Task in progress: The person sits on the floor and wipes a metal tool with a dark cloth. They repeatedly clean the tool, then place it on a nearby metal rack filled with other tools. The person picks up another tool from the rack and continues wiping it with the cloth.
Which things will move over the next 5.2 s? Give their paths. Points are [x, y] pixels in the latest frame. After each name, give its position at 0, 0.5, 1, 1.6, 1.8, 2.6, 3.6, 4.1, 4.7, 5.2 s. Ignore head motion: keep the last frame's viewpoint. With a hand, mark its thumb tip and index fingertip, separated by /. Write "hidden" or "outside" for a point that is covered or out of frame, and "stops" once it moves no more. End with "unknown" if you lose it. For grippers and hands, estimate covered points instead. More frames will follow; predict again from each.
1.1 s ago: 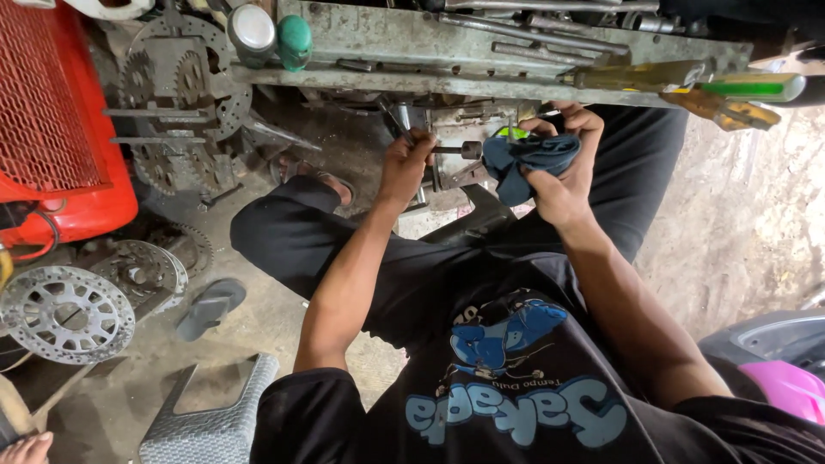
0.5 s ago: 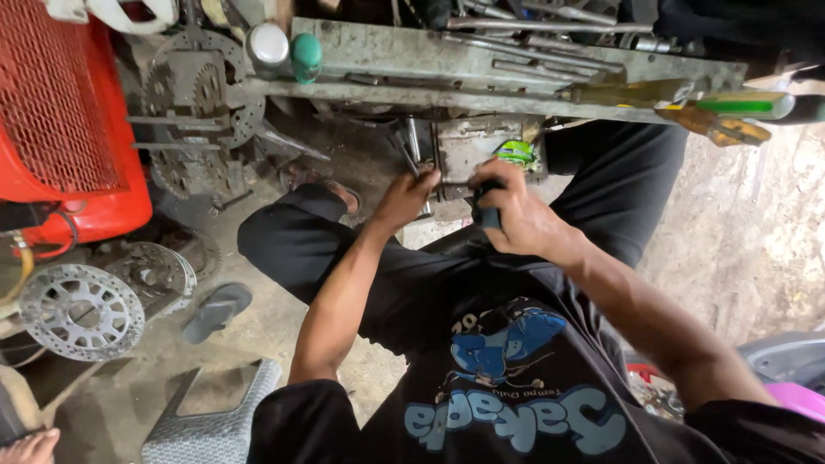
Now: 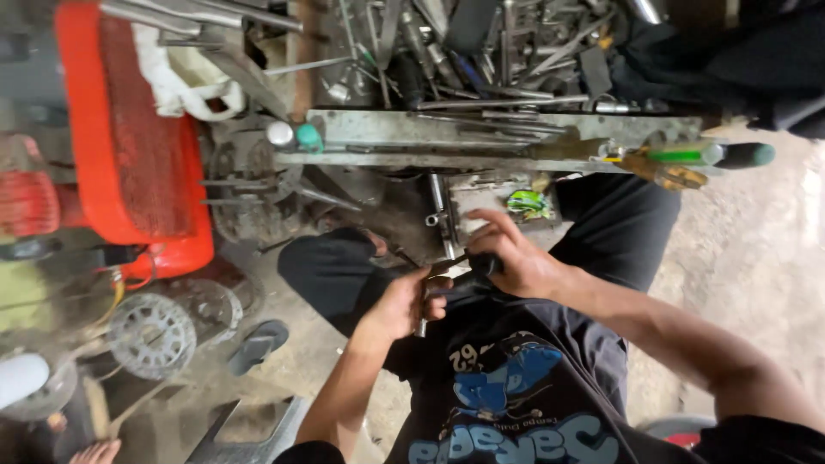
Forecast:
metal Y-shaped socket wrench: [429, 277] [422, 331] [392, 308] [456, 274] [438, 273] [404, 265] [416, 251] [403, 253] [415, 278] [425, 308]
dark blue-grey cloth: [478, 272] [497, 268] [487, 301] [510, 275] [513, 257] [526, 259] [526, 259] [545, 237] [500, 265] [485, 261]
left hand: [428, 266]/[442, 281] [442, 328]/[435, 301] [388, 277]/[397, 291] [476, 304]/[426, 256] [456, 287]/[437, 260] [411, 259]/[416, 273] [459, 266]/[438, 251] [411, 247]/[414, 240] [428, 278]/[412, 266] [435, 297]/[407, 307]
right hand: [491, 277]/[468, 263] [483, 278]/[493, 231] [495, 319]/[476, 329] [501, 281]/[504, 220] [498, 277]/[506, 217] [512, 271]/[527, 206] [523, 272]/[580, 177] [540, 248]/[600, 174] [486, 272]/[558, 252] [495, 288]/[461, 320]

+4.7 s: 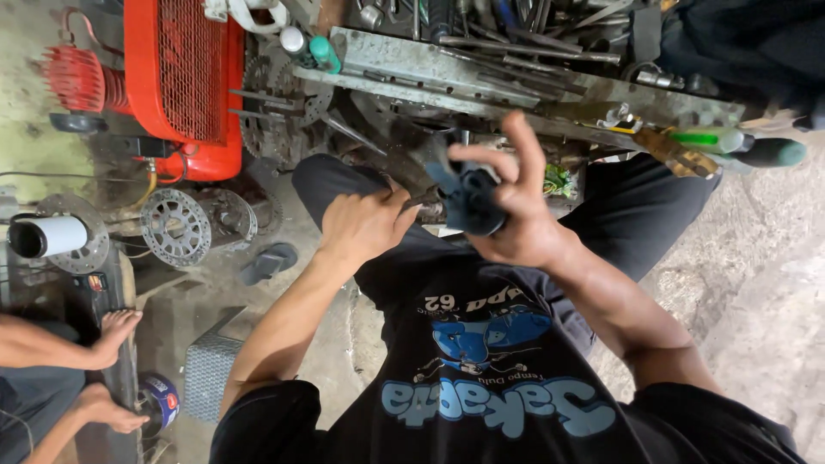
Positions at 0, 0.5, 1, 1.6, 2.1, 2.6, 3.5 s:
metal Y-shaped socket wrench: [402, 206] [407, 238] [366, 174] hidden hidden hidden [317, 169]
dark blue-grey cloth: [467, 193] [467, 197] [450, 199] [439, 225] [448, 231] [463, 240] [494, 179]
left hand: [414, 208]/[402, 195] [417, 227]/[391, 234] [403, 199]/[406, 180] [419, 222]/[418, 211] unknown
right hand: [460, 204]/[515, 180] [477, 228]/[428, 247] [470, 218]/[419, 200] [460, 241]/[428, 195] unknown

